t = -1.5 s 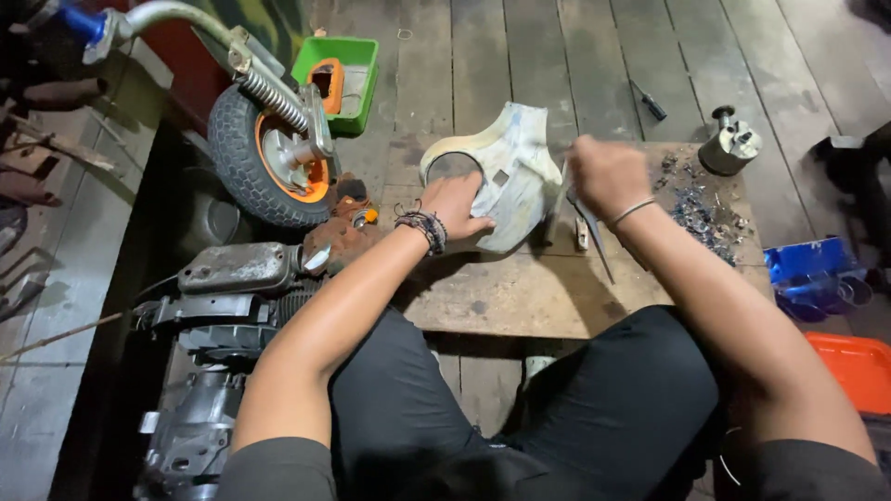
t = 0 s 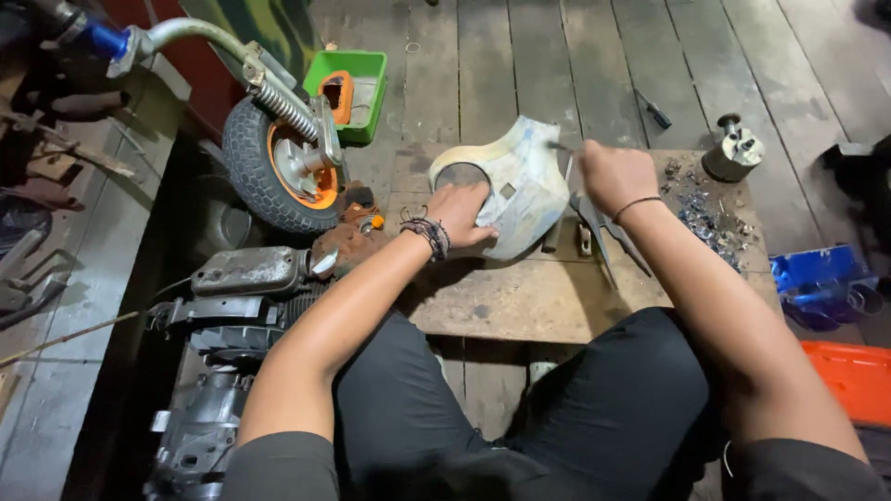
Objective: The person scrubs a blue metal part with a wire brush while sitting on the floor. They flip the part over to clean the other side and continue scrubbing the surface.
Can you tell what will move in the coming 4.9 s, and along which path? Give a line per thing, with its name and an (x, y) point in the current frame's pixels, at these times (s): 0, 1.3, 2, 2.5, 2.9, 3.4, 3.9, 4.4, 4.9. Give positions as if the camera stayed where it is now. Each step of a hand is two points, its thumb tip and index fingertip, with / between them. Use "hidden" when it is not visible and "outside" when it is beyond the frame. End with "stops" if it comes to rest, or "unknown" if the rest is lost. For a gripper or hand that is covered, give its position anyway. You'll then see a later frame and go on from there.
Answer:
thin metal scraping tool: (572, 150) (596, 129) (611, 153) (605, 149) (592, 154) (610, 128) (601, 121) (595, 142) (602, 149)
left hand: (497, 234)/(482, 203) (497, 231)/(480, 201) (493, 236)/(480, 204) (488, 228)/(468, 200) (491, 228)/(470, 198) (495, 232)/(479, 199) (500, 235)/(486, 201) (494, 221)/(494, 205) (501, 210)/(504, 203)
right hand: (580, 160)/(594, 167) (598, 137)/(612, 149) (615, 160)/(631, 174) (604, 154)/(625, 165) (595, 161)/(609, 168) (612, 133)/(634, 151) (609, 127)/(632, 144) (599, 149)/(619, 158) (608, 153)/(621, 169)

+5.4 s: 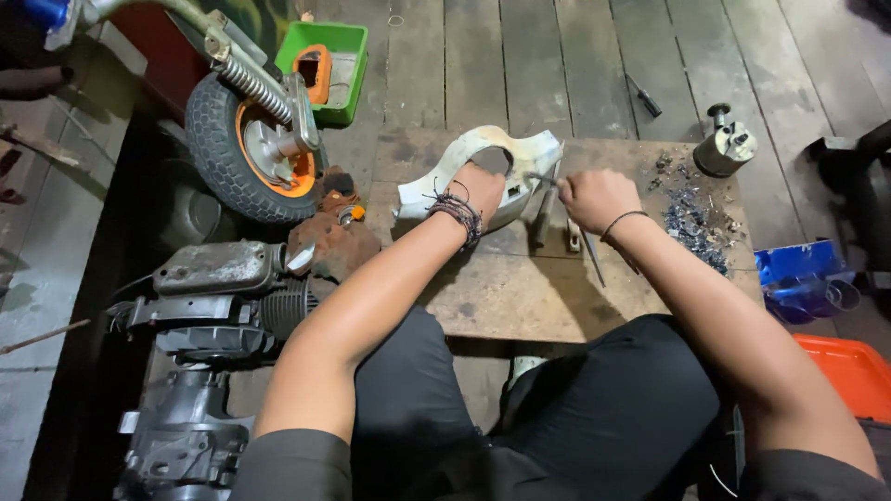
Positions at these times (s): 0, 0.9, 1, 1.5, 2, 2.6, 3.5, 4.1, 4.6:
thin metal scraping tool: (551, 181) (590, 153) (594, 144) (559, 160) (574, 144) (576, 140) (566, 135) (571, 136) (541, 168)
left hand: (482, 209)/(488, 194) (496, 202)/(488, 213) (492, 203)/(487, 210) (499, 205)/(492, 209) (497, 203)/(493, 208) (493, 205)/(489, 215) (500, 203)/(494, 211) (495, 201)/(486, 217) (491, 203)/(484, 211)
right hand: (559, 183)/(572, 195) (593, 163)/(604, 175) (597, 150)/(607, 167) (564, 161)/(579, 177) (578, 154)/(589, 171) (578, 144)/(595, 161) (572, 139)/(589, 157) (574, 141)/(591, 157) (540, 177)/(556, 188)

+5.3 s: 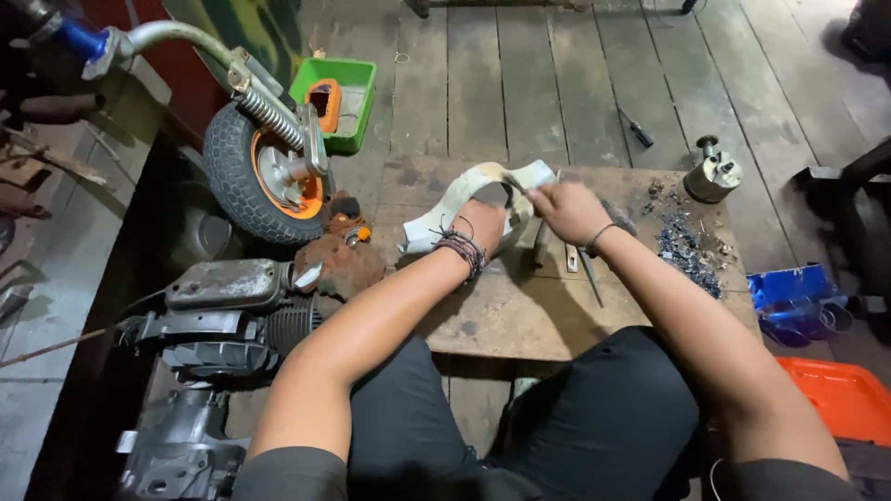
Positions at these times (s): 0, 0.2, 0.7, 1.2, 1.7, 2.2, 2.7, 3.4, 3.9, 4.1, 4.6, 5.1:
thin metal scraping tool: (523, 191) (568, 164) (528, 180) (542, 180) (544, 162) (547, 172) (546, 189) (576, 178) (557, 169) (567, 179) (579, 164) (548, 196)
right hand: (530, 194)/(539, 214) (572, 168)/(580, 189) (529, 179)/(543, 197) (543, 195)/(561, 204) (544, 168)/(564, 184) (550, 175)/(564, 186) (545, 188)/(564, 205) (582, 187)/(594, 203) (560, 177)/(574, 193) (570, 194)/(584, 211) (581, 166)/(599, 184) (553, 206)/(568, 216)

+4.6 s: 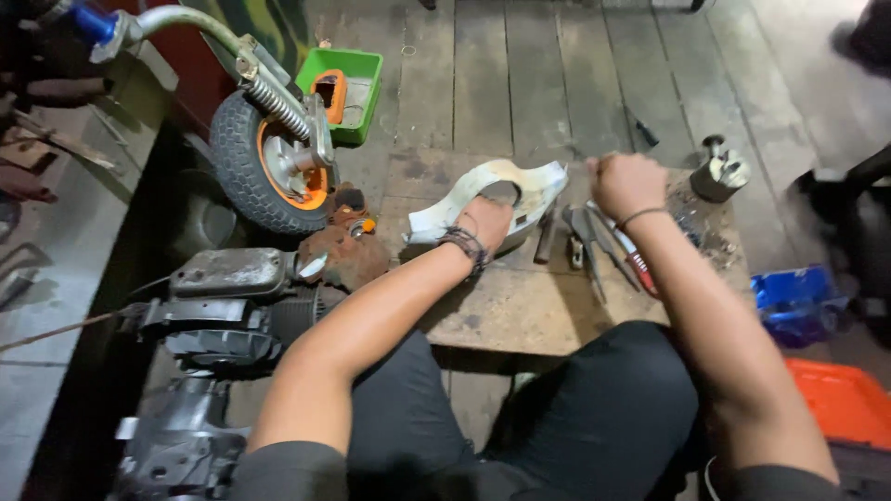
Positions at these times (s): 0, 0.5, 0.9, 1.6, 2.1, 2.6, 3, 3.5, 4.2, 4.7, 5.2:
thin metal scraping tool: (588, 161) (555, 193) (591, 168) (593, 164) (560, 179) (561, 198) (538, 193) (557, 188) (567, 160) (560, 189) (594, 161)
right hand: (590, 164)/(606, 182) (560, 204)/(574, 214) (599, 171)/(612, 186) (596, 171)/(609, 184) (559, 179)/(566, 199) (562, 212)/(578, 223) (542, 195)/(553, 210) (567, 201)/(579, 212) (571, 164)/(586, 185) (569, 195)/(579, 211) (598, 162)/(609, 183)

